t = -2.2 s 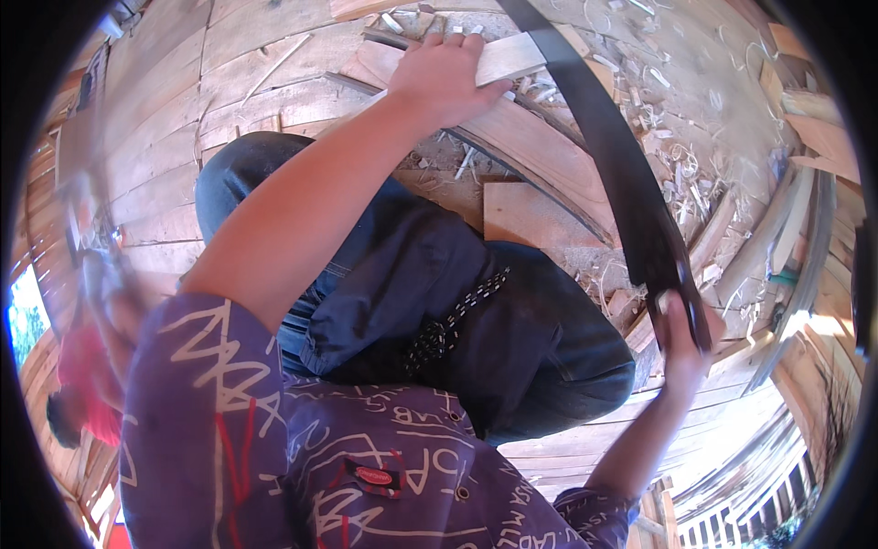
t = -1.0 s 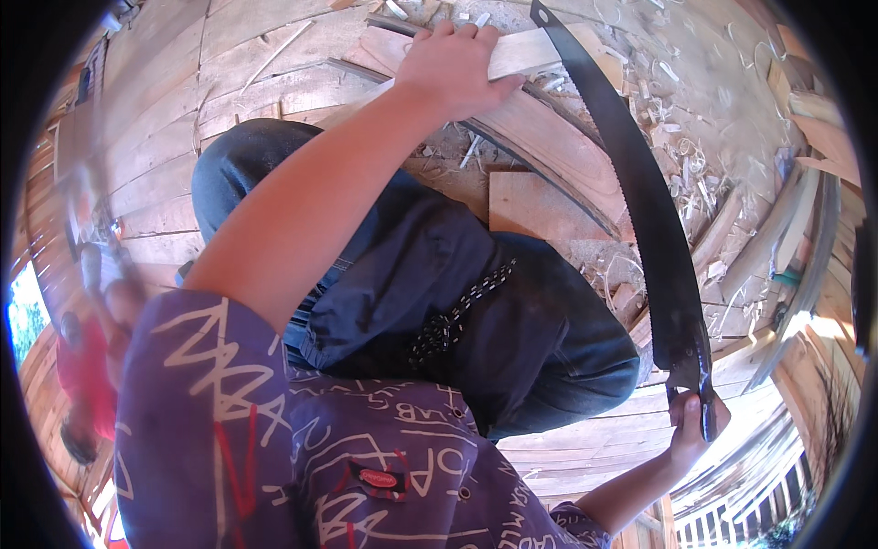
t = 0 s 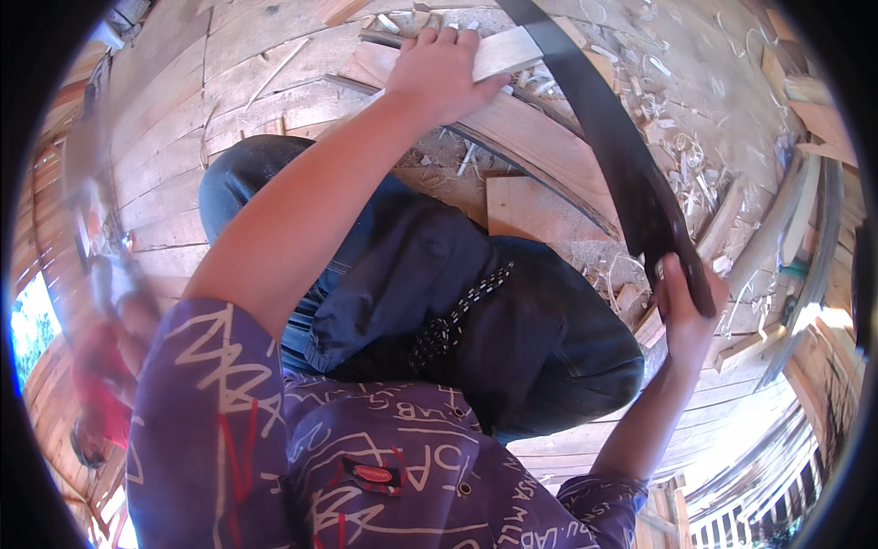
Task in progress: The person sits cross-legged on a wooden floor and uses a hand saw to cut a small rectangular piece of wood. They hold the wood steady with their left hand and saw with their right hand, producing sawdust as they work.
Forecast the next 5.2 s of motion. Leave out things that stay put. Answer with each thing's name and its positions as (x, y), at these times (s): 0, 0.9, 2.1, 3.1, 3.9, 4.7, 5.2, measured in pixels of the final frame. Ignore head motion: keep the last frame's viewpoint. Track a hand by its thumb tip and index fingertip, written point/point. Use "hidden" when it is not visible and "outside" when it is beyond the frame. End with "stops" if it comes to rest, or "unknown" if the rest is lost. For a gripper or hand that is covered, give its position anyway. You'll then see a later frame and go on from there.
hand saw with dark blade: (627, 162) (641, 187) (637, 177) (667, 213) (667, 212) (663, 196) (676, 220)
left hand: (502, 75)/(466, 34) (497, 75)/(462, 35) (500, 78)/(466, 36) (492, 72)/(454, 29) (505, 77)/(468, 38) (497, 68)/(463, 22) (494, 69)/(449, 26)
right hand: (667, 257)/(666, 281) (694, 328)/(685, 345) (691, 304)/(683, 326) (729, 382)/(715, 396) (730, 376)/(716, 384) (725, 317)/(715, 340) (735, 388)/(719, 394)

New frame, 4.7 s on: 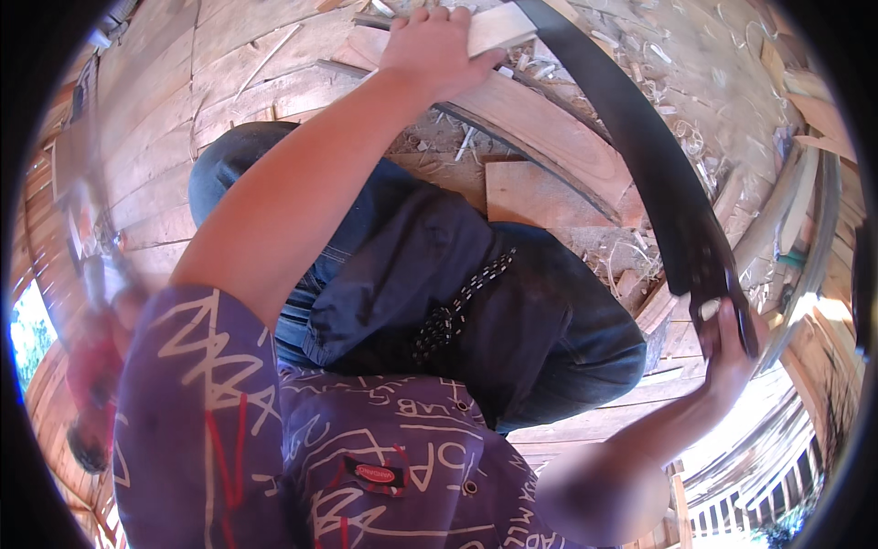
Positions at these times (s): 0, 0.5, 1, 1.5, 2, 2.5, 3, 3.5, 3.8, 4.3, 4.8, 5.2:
hand saw with dark blade: (663, 178) (676, 203) (655, 172) (634, 174) (633, 155) (632, 151) (635, 155) (650, 167) (661, 213) (668, 220) (664, 206) (666, 189)
right hand: (727, 300)/(717, 323) (739, 372)/(722, 377) (717, 292)/(709, 309) (679, 328)/(674, 342) (691, 277)/(682, 305) (682, 261)/(679, 290) (684, 273)/(679, 295) (696, 281)/(694, 303) (711, 371)/(701, 373) (720, 382)/(707, 376) (721, 375)/(709, 377) (722, 331)/(715, 343)

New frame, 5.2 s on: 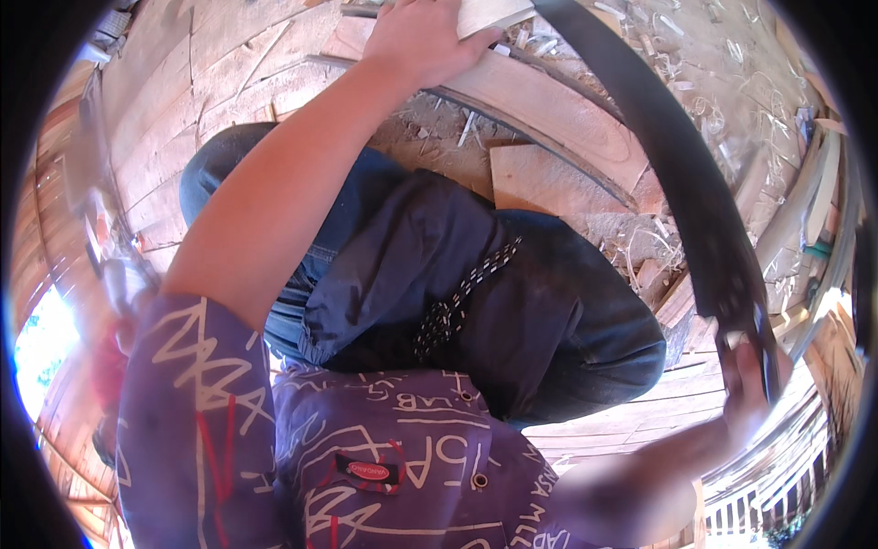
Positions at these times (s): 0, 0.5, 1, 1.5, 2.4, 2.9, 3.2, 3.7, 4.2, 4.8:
hand saw with dark blade: (690, 178) (686, 182) (694, 186) (694, 177) (665, 139) (660, 138) (721, 186) (702, 178) (687, 165) (650, 114)
right hand: (745, 341)/(738, 353) (734, 349)/(727, 345) (748, 348)/(737, 347) (751, 331)/(744, 334) (735, 283)/(736, 306) (721, 276)/(729, 256) (750, 337)/(755, 328) (751, 306)/(754, 314) (742, 299)/(744, 299) (698, 225)/(710, 249)

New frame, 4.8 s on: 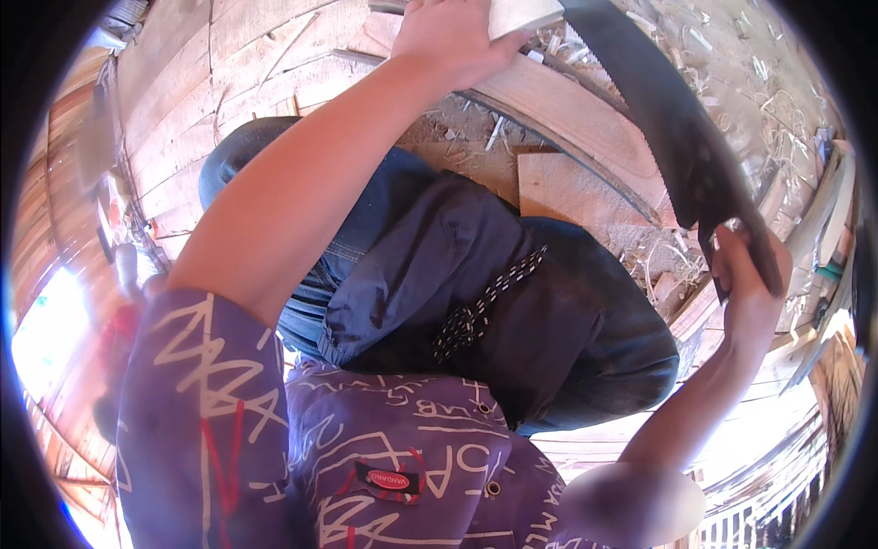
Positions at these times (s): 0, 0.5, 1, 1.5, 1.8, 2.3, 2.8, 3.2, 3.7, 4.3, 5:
hand saw with dark blade: (676, 126) (644, 111) (659, 114) (684, 156) (710, 204) (698, 184) (694, 186) (708, 219) (712, 210) (678, 144) (711, 226)
pale rectangular wood strip: (510, 15) (503, 18) (526, 30) (511, 19) (515, 24) (516, 21) (519, 26) (515, 25) (515, 25) (512, 19) (502, 24)
left hand: (520, 36)/outside (522, 41)/outside (531, 48)/(493, 1) (523, 40)/outside (526, 43)/(479, 4) (525, 43)/outside (529, 43)/(482, 2) (529, 48)/(482, 8) (525, 45)/outside (527, 38)/outside (512, 34)/outside
right hand: (718, 241)/(729, 265) (696, 247)/(714, 265) (703, 253)/(721, 277) (722, 300)/(733, 326) (734, 358)/(740, 374) (726, 335)/(738, 356) (725, 331)/(739, 346) (732, 385)/(738, 377) (740, 368)/(749, 352) (714, 280)/(736, 302) (731, 397)/(736, 393)

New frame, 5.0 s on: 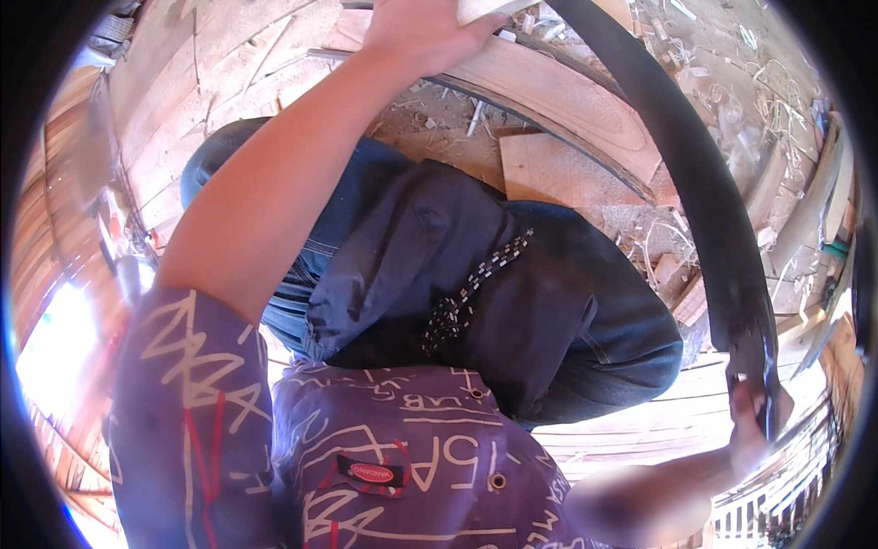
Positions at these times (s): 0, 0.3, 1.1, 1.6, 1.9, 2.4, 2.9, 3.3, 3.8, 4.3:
hand saw with dark blade: (711, 203) (652, 110) (707, 201) (706, 187) (705, 192) (691, 180) (672, 326) (600, 408) (599, 461) (604, 477)
pale rectangular wood strip: (479, 8) (473, 2) (481, 4) outside outside (487, 4) (532, 37) (546, 42) (552, 48) outside
left hand: (488, 16)/outside (501, 17)/outside (493, 22)/outside (486, 11)/outside (486, 12)/outside (502, 29)/outside (531, 76)/(507, 14) (533, 89)/(525, 19) (529, 94)/(515, 12) (512, 40)/outside
right hand: (739, 386)/(744, 382) (704, 231)/(721, 252) (741, 387)/(744, 392) (749, 354)/(755, 360) (745, 352)/(754, 368) (779, 380)/(748, 389) (673, 523)/(644, 519) (567, 519)/(562, 513) (559, 531)/(560, 528) outside

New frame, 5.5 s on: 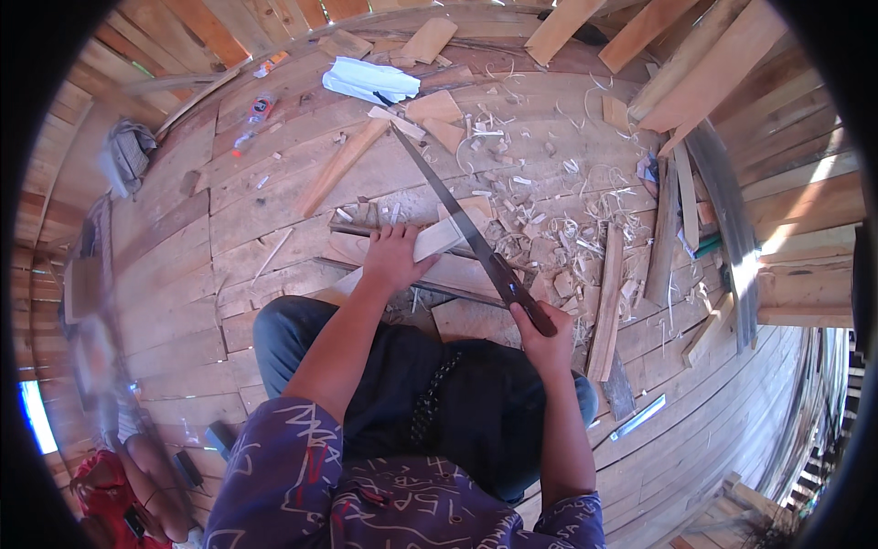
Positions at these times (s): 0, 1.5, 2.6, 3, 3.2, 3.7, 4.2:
hand saw with dark blade: (476, 240) (507, 289) (496, 276) (496, 268) (511, 287) (501, 275) (520, 292)
left hand: (436, 257)/(414, 229) (441, 258)/(423, 232) (444, 257)/(426, 235) (444, 254)/(424, 232) (441, 252)/(419, 230) (446, 259)/(427, 234) (442, 271)/(432, 226)
right hand: (514, 306)/(524, 321) (559, 360)/(563, 374) (539, 344)/(545, 363) (535, 327)/(543, 345) (558, 349)/(559, 361) (543, 344)/(546, 363) (546, 357)/(550, 375)

